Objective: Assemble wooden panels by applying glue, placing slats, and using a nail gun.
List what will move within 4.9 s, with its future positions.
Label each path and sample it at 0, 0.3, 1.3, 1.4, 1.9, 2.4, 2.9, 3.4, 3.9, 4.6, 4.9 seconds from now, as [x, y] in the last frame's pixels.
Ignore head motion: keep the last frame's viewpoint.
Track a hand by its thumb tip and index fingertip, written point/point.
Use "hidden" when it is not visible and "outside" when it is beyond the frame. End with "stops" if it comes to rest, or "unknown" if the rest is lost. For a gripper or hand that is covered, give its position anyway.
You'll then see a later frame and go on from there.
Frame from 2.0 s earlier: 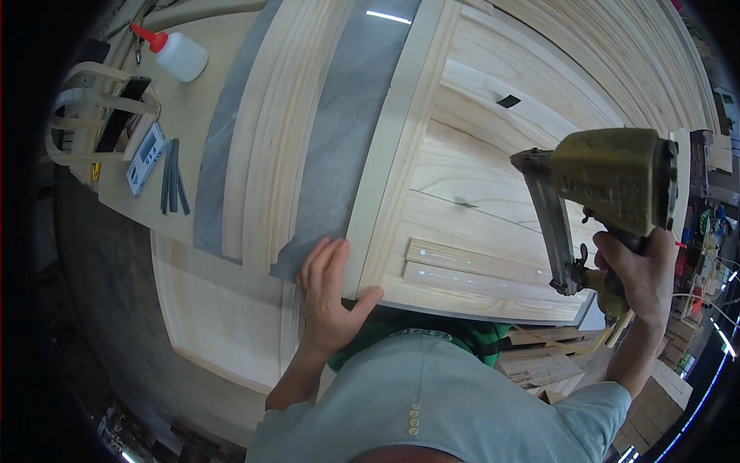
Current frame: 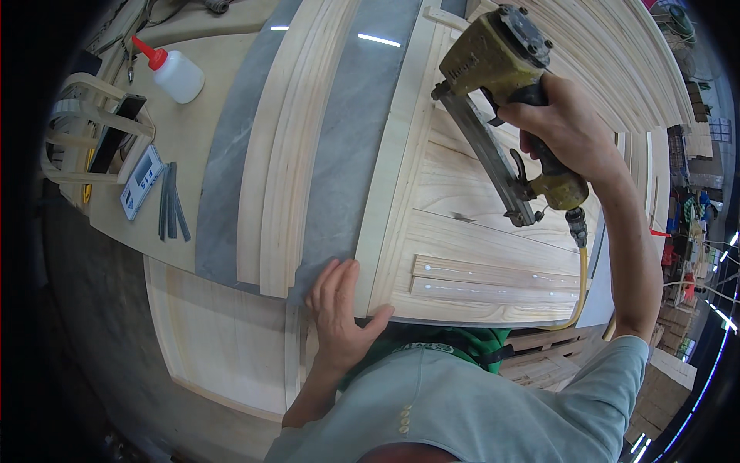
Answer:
pneumatic nail gun: [509, 104] [504, 131] [495, 206] [490, 208] [485, 212] [480, 257] [461, 307] [610, 321] [608, 287] stops
thin wooden slat: [495, 293] [495, 293] [495, 293] [495, 293] [495, 293] [495, 293] [495, 293] [495, 293] [495, 293] [531, 308] [573, 286]
right hand: [504, 110]/[512, 107] [503, 150]/[511, 141] [489, 222]/[500, 204] [484, 223]/[495, 205] [478, 229]/[491, 212] [475, 279]/[485, 255] [458, 330]/[467, 304] [607, 332]/[609, 325] [601, 296]/[617, 286] [575, 297]/[579, 288] [611, 282]/[614, 273]

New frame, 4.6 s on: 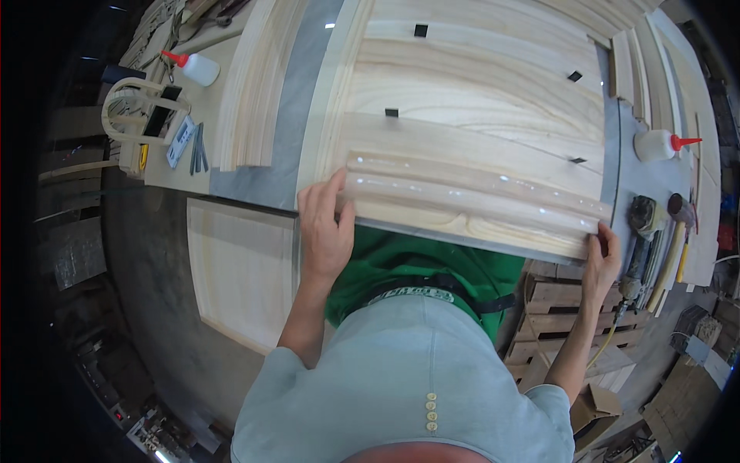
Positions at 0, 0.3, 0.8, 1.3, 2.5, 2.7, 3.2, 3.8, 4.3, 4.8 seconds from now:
pneumatic nail gun: [642, 241] [642, 241] [642, 241] [642, 241] [642, 241] [642, 241] [645, 227] [653, 293] [611, 304] [612, 326]
thin wooden slat: [480, 201] [492, 154] [506, 56] [470, 221] [452, 207] [450, 203] [456, 201] [452, 199] stops
left hand: [345, 203]/[343, 170] [331, 145]/[324, 116] [342, 26]/[336, 11] [331, 214]/[329, 191] [538, 256]/[560, 244] [553, 253]/[569, 246] [556, 251]/[562, 248] [558, 250]/[563, 247] [559, 249]/[563, 247] [550, 251]/[557, 245]
right hand: [596, 236]/[600, 226] [635, 209]/[638, 198] [650, 129]/[648, 119] [599, 240]/[598, 233] [581, 242]/[579, 238] [585, 239]/[582, 234] [641, 222]/[660, 218] [653, 293]/[652, 294] [601, 307]/[604, 311] [605, 332]/[607, 332]

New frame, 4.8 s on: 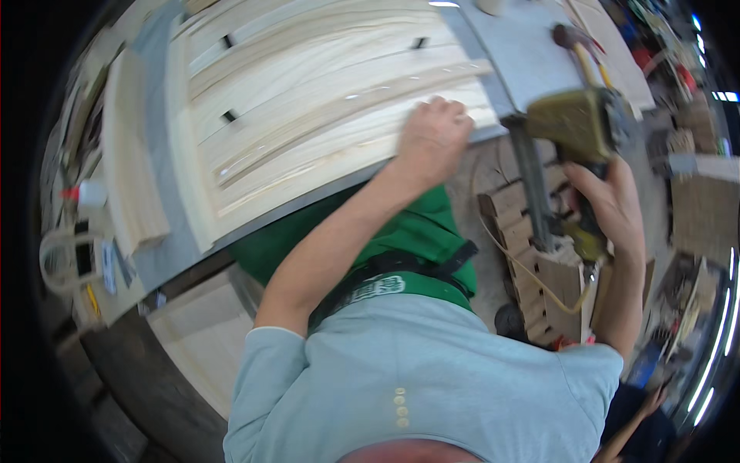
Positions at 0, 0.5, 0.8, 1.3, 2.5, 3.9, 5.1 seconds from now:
pneumatic nail gun: [572, 160] [437, 144] [281, 183] [269, 199] [561, 77] [543, 74] [543, 74]
thin wooden slat: [341, 164] [319, 166] [282, 180] [265, 183] [376, 169] stops
thin wooden slat: [345, 106] [345, 106] [345, 106] [345, 106] [345, 106] [398, 61] [456, 77]
left hand: [455, 140]/[457, 129] [235, 237]/[219, 211] [233, 227]/[224, 209] [230, 221]/[225, 210] [227, 239]/[220, 218] [239, 28]/[234, 10] [408, 2]/outside
right hand: [568, 168]/[572, 169] [440, 150]/[448, 135] [280, 213]/[295, 189] [269, 232]/[284, 210] [560, 87]/[565, 82] [550, 126]/[552, 118] [509, 124]/[502, 126]

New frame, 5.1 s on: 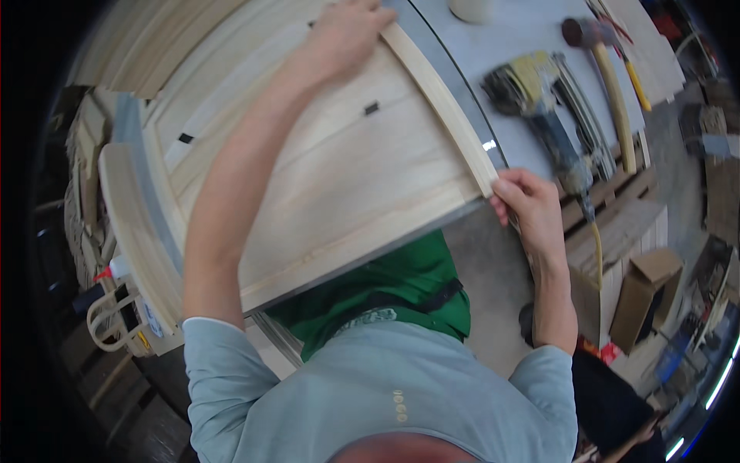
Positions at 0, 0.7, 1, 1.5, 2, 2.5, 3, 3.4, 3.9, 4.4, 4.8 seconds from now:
pneumatic nail gun: [546, 113] [546, 113] [541, 106] [519, 16] outside outside [599, 226] [577, 245] [564, 238] [545, 235] [558, 235]
thin wooden slat: [445, 104] [426, 100] [417, 79] [403, 58] [401, 60] [405, 61] [415, 101] [417, 97] [415, 97] [415, 95] [411, 90]
left hand: [362, 32]/[386, 18] [377, 39]/[402, 18] [361, 38]/[383, 19] [383, 47]/[392, 23] [385, 49]/[389, 25] [372, 42]/[385, 20] [461, 199]/[486, 164] [450, 195]/[475, 167] stops
right hand: [497, 183]/[491, 184] [513, 168]/[518, 151] [542, 132]/[562, 94] [517, 16]/[530, 21] outside outside [599, 234]/[603, 229] [568, 260]/[576, 258] [553, 256]/[563, 256] [534, 250]/[545, 242] [547, 256]/[555, 253]

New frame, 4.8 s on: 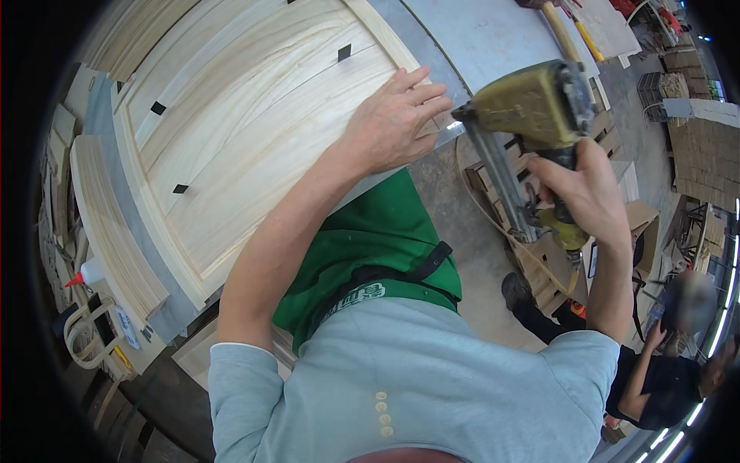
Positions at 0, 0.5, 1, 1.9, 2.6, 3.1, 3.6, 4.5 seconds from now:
pneumatic nail gun: [538, 141] outside outside outside [449, 23] [506, 93] [545, 36] [512, 42]
thin wooden slat: [382, 32] [381, 21] [378, 21] [383, 26] [367, 9] [379, 25] [373, 14] [373, 14]
left hand: [426, 135]/[447, 103] [431, 143]/[431, 95] [433, 145]/[431, 98] [431, 144]/[432, 102] [425, 146]/[433, 117] [423, 143]/[422, 126] [365, 156]/[358, 146] [189, 186]/[185, 183]
right hand: [532, 163]/[539, 165] outside outside outside [444, 26]/[459, 26] [501, 103]/[517, 98] [532, 36]/[540, 26] [348, 59]/[342, 47]

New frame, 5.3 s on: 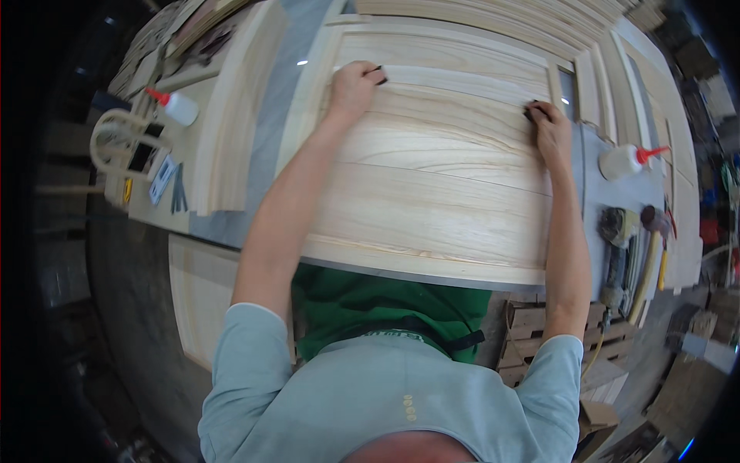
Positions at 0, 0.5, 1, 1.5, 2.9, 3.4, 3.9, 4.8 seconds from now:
thin wooden slat: [556, 90] [556, 90] [556, 90] [558, 183] [660, 127] [650, 159] [666, 162] [693, 188]
large wooden panel: [445, 141] [445, 141] [445, 141] [449, 162] [520, 34] [604, 123] [600, 102] [633, 117]
small black spacer: [380, 81] [274, 152] hidden hidden [272, 174] [272, 174] [272, 174] hidden
small black spacer: [377, 69] [267, 134] hidden hidden hidden hidden hidden hidden
small black spacer: [528, 115] [538, 112] [600, 249] [592, 257] stops
left hand: [381, 74]/[378, 75] [277, 134]/[270, 127] [296, 148]/[287, 129] [302, 148]/[294, 124] unknown
right hand: [535, 109]/[531, 107] [546, 103]/[547, 95] [602, 238]/[603, 228] [556, 208]/[566, 206] [603, 186]/[608, 169] [620, 215]/[617, 203] [639, 252]/[648, 251] unknown

